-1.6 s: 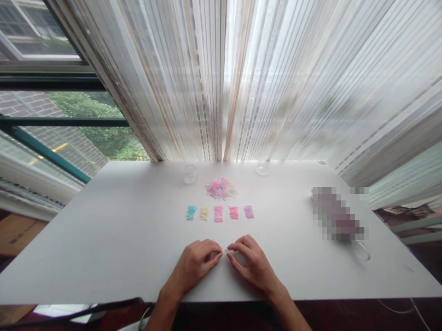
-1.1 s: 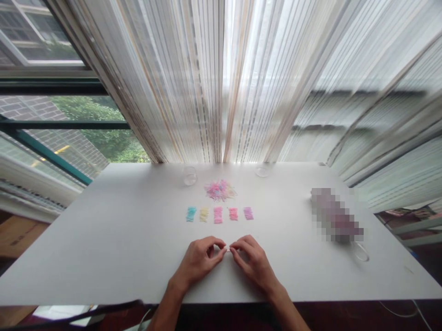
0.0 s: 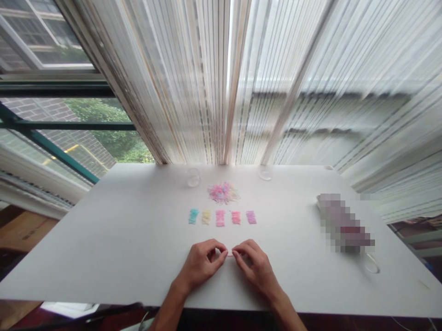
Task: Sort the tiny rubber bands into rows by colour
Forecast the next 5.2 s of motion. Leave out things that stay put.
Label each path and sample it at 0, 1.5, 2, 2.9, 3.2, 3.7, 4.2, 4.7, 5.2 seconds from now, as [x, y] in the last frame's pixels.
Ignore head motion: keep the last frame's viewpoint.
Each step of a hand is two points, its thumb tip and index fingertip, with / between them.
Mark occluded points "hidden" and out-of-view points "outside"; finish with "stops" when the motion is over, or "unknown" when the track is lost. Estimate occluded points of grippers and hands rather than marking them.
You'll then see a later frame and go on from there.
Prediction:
yellow rubber band: [229, 250] [229, 244] [204, 224] [206, 223] hidden hidden hidden hidden hidden
coral pink rubber band: [230, 256] [231, 255] [230, 256] [231, 255] [230, 255] [231, 253] [231, 248] stops
left hand: [226, 253]/[226, 255] [223, 245]/[225, 246] [197, 225]/[199, 225] [200, 225]/[201, 223] [210, 238]/[213, 235] [225, 252]/[228, 252] [226, 247]/[230, 246] stops

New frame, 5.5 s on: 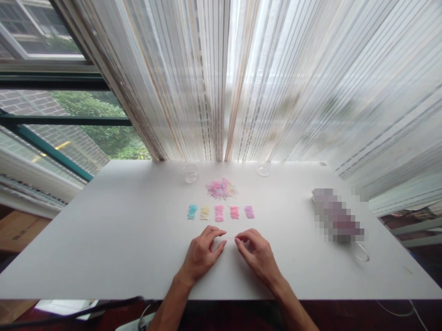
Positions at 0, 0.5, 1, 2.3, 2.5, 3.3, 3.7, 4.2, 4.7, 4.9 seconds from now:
coral pink rubber band: [233, 238] [235, 218] [236, 219] [235, 219] hidden hidden hidden hidden hidden hidden
left hand: [223, 242]/[226, 234] [222, 242]/[226, 235] [223, 241]/[226, 237] [215, 233]/[217, 233] [215, 213]/[217, 213] [214, 192]/[218, 185] [216, 182]/[218, 182] [220, 184]/[221, 183] [220, 188]/[225, 184] [220, 185]/[224, 183]
right hand: [238, 239]/[236, 242] [241, 218]/[237, 219] [243, 219]/[240, 220] [242, 220]/[239, 224] [245, 216]/[242, 219] [260, 186]/[258, 192] stops

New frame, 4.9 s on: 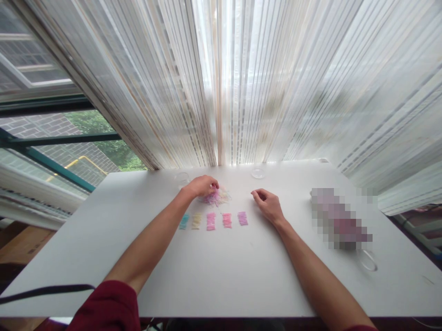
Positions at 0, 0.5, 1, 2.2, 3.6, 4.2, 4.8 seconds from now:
small bunch of mixed-colour rubber bands: [214, 193] [213, 192] [212, 190] [222, 253] stops
left hand: [212, 191]/[217, 189] [214, 188]/[215, 187] [212, 187]/[214, 187] [216, 260]/[223, 248] [216, 202]/[214, 204] [202, 195]/[202, 195] [199, 199]/[200, 194]
right hand: [252, 192]/[252, 197] [252, 192]/[252, 197] [253, 192]/[252, 197] [251, 195]/[250, 199] [232, 220]/[232, 225] stops

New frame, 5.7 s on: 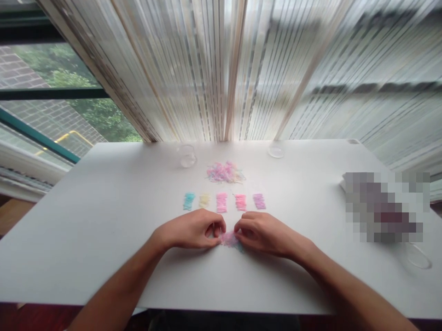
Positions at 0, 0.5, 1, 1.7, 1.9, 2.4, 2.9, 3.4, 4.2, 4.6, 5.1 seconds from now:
coral pink rubber band: hidden hidden hidden hidden hidden [225, 237] [228, 229] [231, 219] [230, 209] [234, 211] [242, 210]
left hand: [217, 241]/[222, 240] [219, 239]/[221, 241] [215, 240]/[221, 239] [215, 244]/[219, 246] [217, 242]/[219, 244] [221, 240]/[222, 240] [222, 230]/[226, 234] [224, 222]/[226, 222] [222, 210]/[223, 209] [225, 210]/[227, 209] [223, 208]/[223, 209]
right hand: [240, 235]/[237, 238] [236, 235]/[231, 233] [234, 236]/[228, 233] [233, 246]/[229, 246] [232, 249]/[227, 243] [229, 244]/[231, 245] [234, 230]/[233, 234] [236, 223]/[235, 226] [252, 205]/[250, 208] [243, 216]/[239, 213] [249, 209]/[246, 212]

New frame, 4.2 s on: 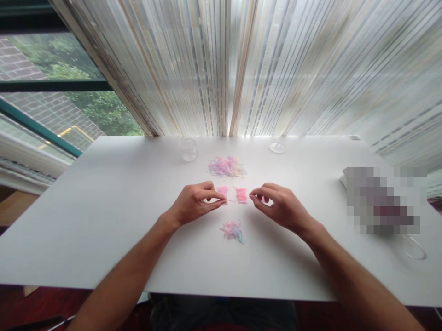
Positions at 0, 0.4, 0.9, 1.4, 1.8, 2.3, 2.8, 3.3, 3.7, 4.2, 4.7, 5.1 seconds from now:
coral pink rubber band: [231, 200] [234, 202] [243, 202] [243, 201] [243, 202] hidden hidden hidden hidden hidden hidden hidden
left hand: [224, 201]/[224, 200] [226, 201]/[228, 201] [224, 200]/[224, 201] [227, 210]/[227, 212] [224, 221]/[226, 220] [220, 224]/[230, 222] [220, 227]/[228, 226] [224, 230]/[226, 230] [223, 233]/[224, 231] [221, 230]/[223, 231] [222, 225]/[223, 227] [224, 217]/[229, 217]
right hand: [253, 197]/[250, 200] [243, 207]/[240, 204] [250, 201]/[247, 204] [251, 203]/[248, 205] [250, 204]/[249, 205] [242, 219]/[239, 220] [237, 227]/[236, 229] [239, 228]/[237, 230] [239, 229]/[238, 231] [237, 228]/[232, 228] [234, 227]/[231, 223] [238, 217]/[236, 220]

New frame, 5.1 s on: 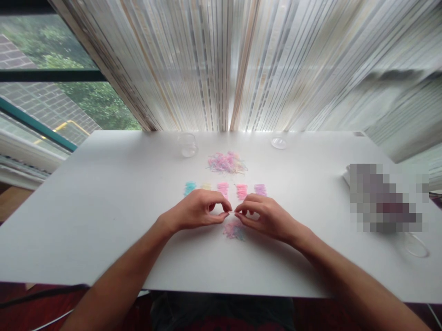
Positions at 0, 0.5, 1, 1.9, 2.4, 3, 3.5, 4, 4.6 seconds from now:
light pink rubber band: [232, 212] [233, 208] [233, 207] [243, 200] [245, 200] [242, 202] [239, 204] [225, 201] [223, 203]
left hand: [224, 215]/[229, 215] [225, 208]/[227, 211] [226, 207]/[227, 211] [218, 206]/[225, 210] [222, 215]/[226, 218] [223, 214]/[227, 217] [230, 205]/[232, 200] [221, 201]/[223, 202] [215, 202]/[214, 205]
right hand: [239, 214]/[236, 217] [242, 209]/[240, 212] [242, 210]/[239, 210] [252, 199]/[249, 201] [254, 200]/[249, 201] [250, 202]/[249, 204] [247, 203]/[244, 206] [245, 205]/[242, 207] [245, 206]/[242, 209]

